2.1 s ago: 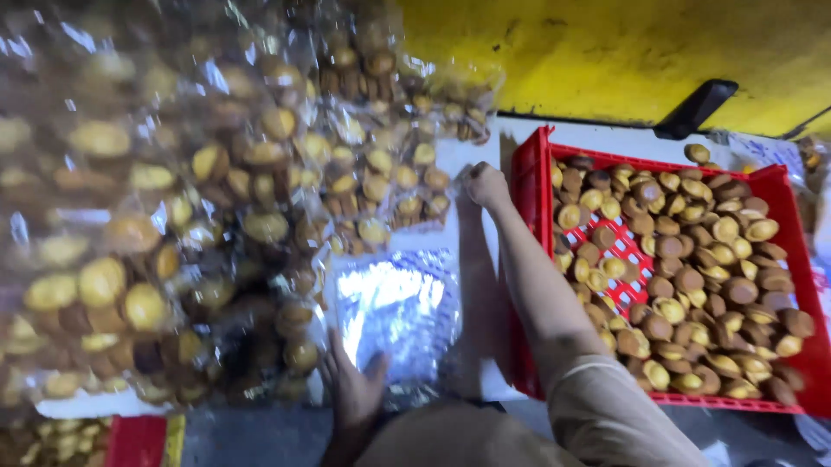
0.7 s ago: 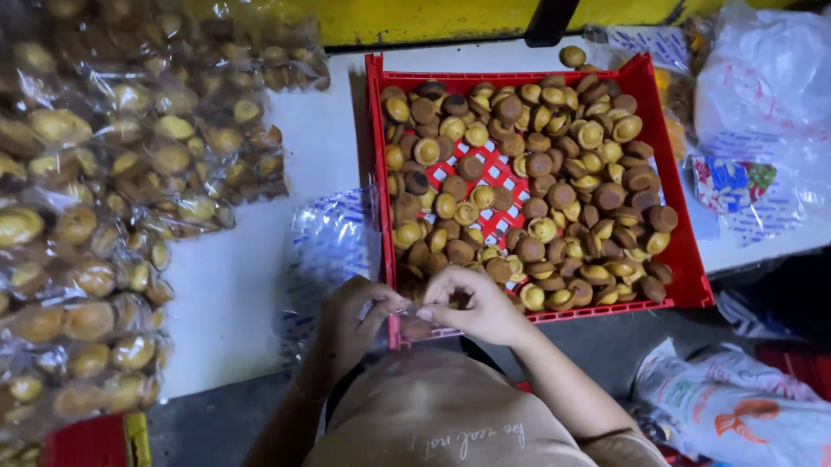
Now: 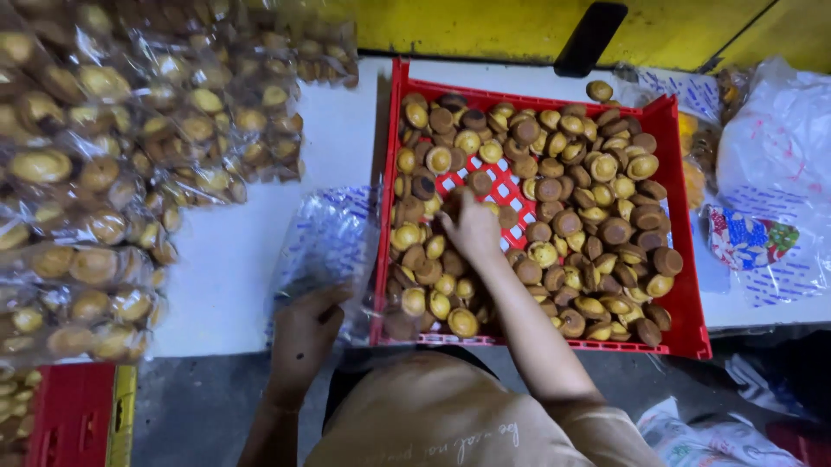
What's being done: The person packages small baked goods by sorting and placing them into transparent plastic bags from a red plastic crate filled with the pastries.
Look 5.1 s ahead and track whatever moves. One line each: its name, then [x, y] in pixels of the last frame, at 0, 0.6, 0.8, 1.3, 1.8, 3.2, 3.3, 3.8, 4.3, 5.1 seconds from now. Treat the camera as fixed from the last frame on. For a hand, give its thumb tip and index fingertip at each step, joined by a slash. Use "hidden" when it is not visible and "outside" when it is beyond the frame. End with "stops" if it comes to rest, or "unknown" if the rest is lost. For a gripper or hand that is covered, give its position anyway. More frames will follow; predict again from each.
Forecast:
clear plastic pastry bag: [377, 322] [351, 313] [354, 307] [438, 307] [462, 304] [474, 318] [467, 326] [410, 320] [331, 306] [204, 207]
handful of small round pastries: [454, 205] [435, 181] [490, 177] [459, 194] [469, 265] [474, 321] [468, 329] [410, 323] [308, 264] [210, 209]
left hand: [335, 309]/[352, 291] [308, 287]/[332, 278] [303, 287]/[333, 276] [386, 268]/[407, 246] [470, 282]/[480, 243] [443, 350]/[473, 295] [440, 347]/[471, 291] [384, 339]/[425, 273] [298, 327]/[351, 255] [196, 207]/[196, 211]
right hand: [441, 221]/[455, 201] [422, 189]/[440, 169] [471, 181]/[485, 160] [452, 213]/[453, 183] [469, 294]/[452, 269] [479, 245]/[491, 249] [496, 254]/[495, 251] [407, 328]/[395, 306] [330, 297]/[339, 282] [311, 265]/[306, 265]

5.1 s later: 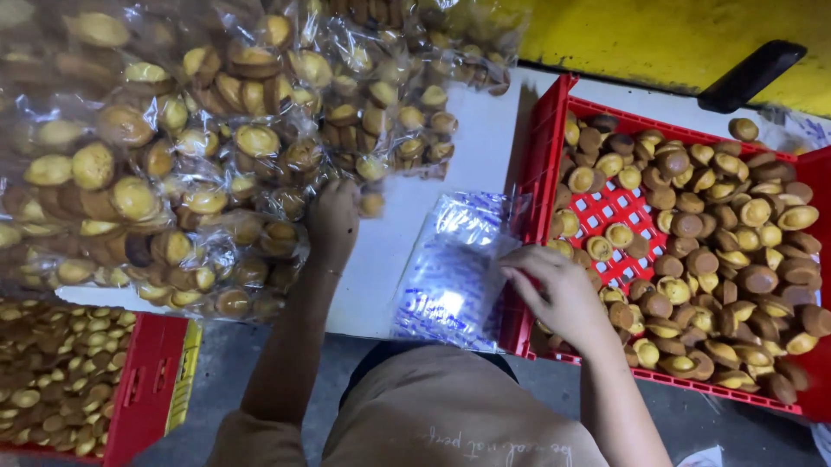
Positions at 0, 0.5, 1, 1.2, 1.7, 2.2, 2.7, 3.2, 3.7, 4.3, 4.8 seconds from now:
clear plastic pastry bag: hidden [460, 285] [512, 321] [547, 347] [552, 321] [538, 344] [546, 339] [589, 322] [640, 329] [648, 329] [619, 326]
handful of small round pastries: hidden hidden hidden hidden [588, 237] [632, 234] [687, 237] [655, 258] [645, 328] [643, 328] [489, 280]
left hand: [358, 197]/[355, 202] [453, 305]/[448, 300] [509, 287]/[508, 282] [557, 311]/[557, 305] [537, 308]/[544, 306] [516, 306]/[537, 303] [540, 295]/[564, 295] [622, 303]/[619, 286] [649, 345]/[683, 305] [669, 347]/[701, 301] [628, 338]/[672, 284]
right hand: [509, 279]/[501, 277] [482, 298]/[475, 278] [531, 302]/[524, 289] [584, 336]/[576, 314] [604, 282]/[599, 263] [635, 250]/[636, 224] [665, 243]/[701, 220] [647, 281]/[679, 237] [689, 329]/[689, 313] [679, 333]/[690, 316] [620, 321]/[629, 304]

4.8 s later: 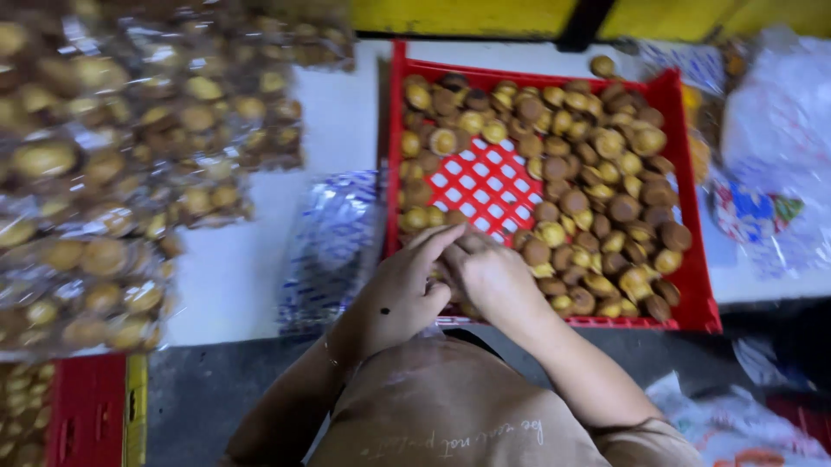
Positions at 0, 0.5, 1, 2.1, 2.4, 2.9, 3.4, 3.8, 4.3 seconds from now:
clear plastic pastry bag: [448, 275] [224, 236] [216, 237] stops
clear plastic pastry bag: hidden hidden [268, 328] [344, 317] [347, 330] [449, 294] [458, 240] [484, 257] [502, 268]
handful of small round pastries: [345, 255] [221, 240] stops
handful of small round pastries: hidden hidden hidden [452, 92] [436, 84] [449, 141] [459, 237] [478, 255] [500, 265]
left hand: [430, 286]/[466, 225] [186, 316]/[186, 320] [265, 270]/[265, 277] [299, 322]/[322, 305] [294, 346]/[315, 322] [413, 267]/[431, 255] [476, 287]/[510, 259] [448, 263]/[493, 224] [479, 264]/[513, 213]
right hand: [444, 271]/[448, 252] [227, 226]/[240, 225] [289, 296]/[284, 294] [435, 107]/[453, 81] [423, 111]/[436, 71] [441, 165]/[455, 124] [456, 268]/[457, 238] [517, 245]/[529, 232] [507, 252]/[491, 253]

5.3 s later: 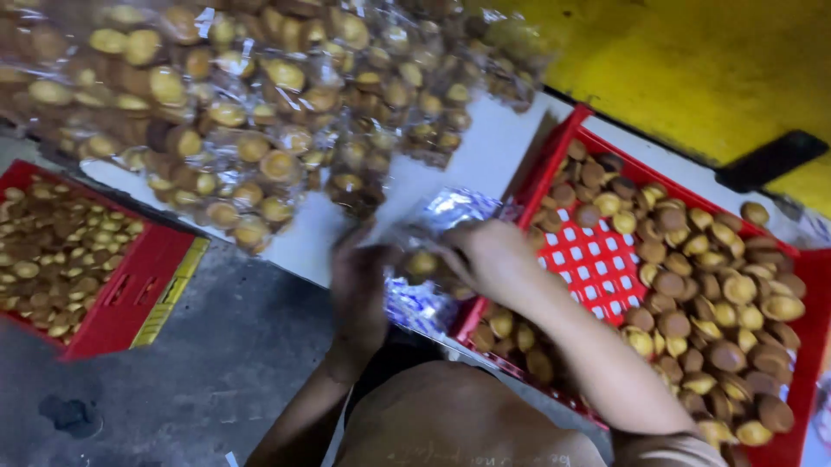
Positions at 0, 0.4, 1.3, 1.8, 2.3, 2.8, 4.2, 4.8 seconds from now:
clear plastic pastry bag: [422, 263] [338, 214] stops
clear plastic pastry bag: hidden hidden hidden [434, 257] [486, 334] [470, 317] [539, 336] [551, 347]
handful of small round pastries: [422, 263] [338, 214] stops
handful of small round pastries: hidden hidden hidden hidden hidden [553, 250] [586, 266] [598, 296]
left hand: [381, 257]/[381, 235] [351, 264]/[325, 236] [407, 283]/[395, 270] [427, 256]/[422, 257] [496, 309]/[497, 300] [453, 279]/[458, 279] [542, 304]/[565, 311] [580, 331]/[597, 305]
right hand: [440, 255]/[440, 253] [394, 177]/[413, 170] [457, 216]/[457, 199] [440, 273]/[441, 236] [507, 315]/[502, 315] [536, 282]/[540, 258] [572, 284]/[609, 256] [562, 346]/[562, 328]

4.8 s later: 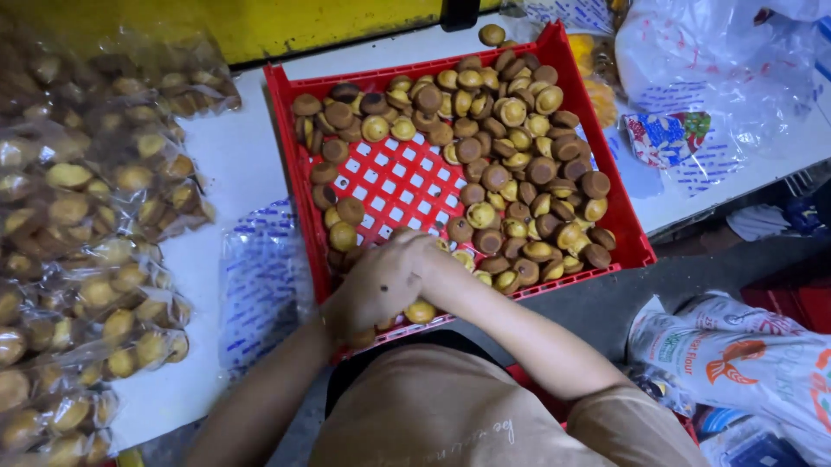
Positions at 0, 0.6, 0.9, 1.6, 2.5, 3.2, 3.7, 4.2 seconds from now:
clear plastic pastry bag: [413, 292] [432, 269] [426, 290] [366, 278] [192, 365] [152, 381] stops
clear plastic pastry bag: hidden hidden hidden hidden hidden hidden [276, 305] [392, 327]
handful of small round pastries: [406, 227] [427, 263] [425, 286] [363, 278] [189, 367] [152, 381] stops
left hand: [426, 258]/[423, 225] [415, 286]/[428, 231] [407, 284]/[430, 228] [324, 298]/[365, 234] [180, 421]/[184, 421] [301, 331]/[288, 320] [284, 305]/[282, 310] [327, 321]/[339, 328]
right hand: [418, 285]/[405, 272] [485, 228]/[488, 202] [425, 282]/[403, 279] [477, 224]/[474, 213] [196, 360]/[202, 357] [220, 277]/[207, 261] [295, 319]/[254, 283] [393, 295]/[412, 300]

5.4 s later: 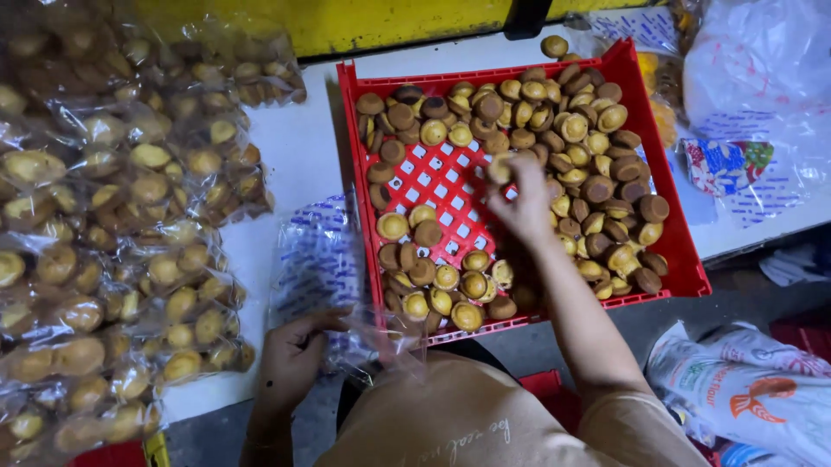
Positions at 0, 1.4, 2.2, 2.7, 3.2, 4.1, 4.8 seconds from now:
clear plastic pastry bag: [377, 344] [512, 296] [450, 302] [472, 347] [457, 345] [260, 339] [181, 242]
handful of small round pastries: [500, 175] [486, 94] [444, 294] [469, 348] [458, 348] [264, 343] hidden
left hand: [326, 331]/[349, 329] [478, 296]/[504, 276] [497, 334]/[505, 282] [449, 376]/[454, 315] [411, 400]/[438, 320] [256, 341]/[250, 302] [214, 255]/[209, 248]
right hand: [494, 189]/[502, 161] [480, 114]/[488, 77] [464, 314]/[444, 314] [451, 272]/[444, 257] [437, 251]/[410, 251] [297, 345]/[313, 328] [351, 277]/[339, 272]

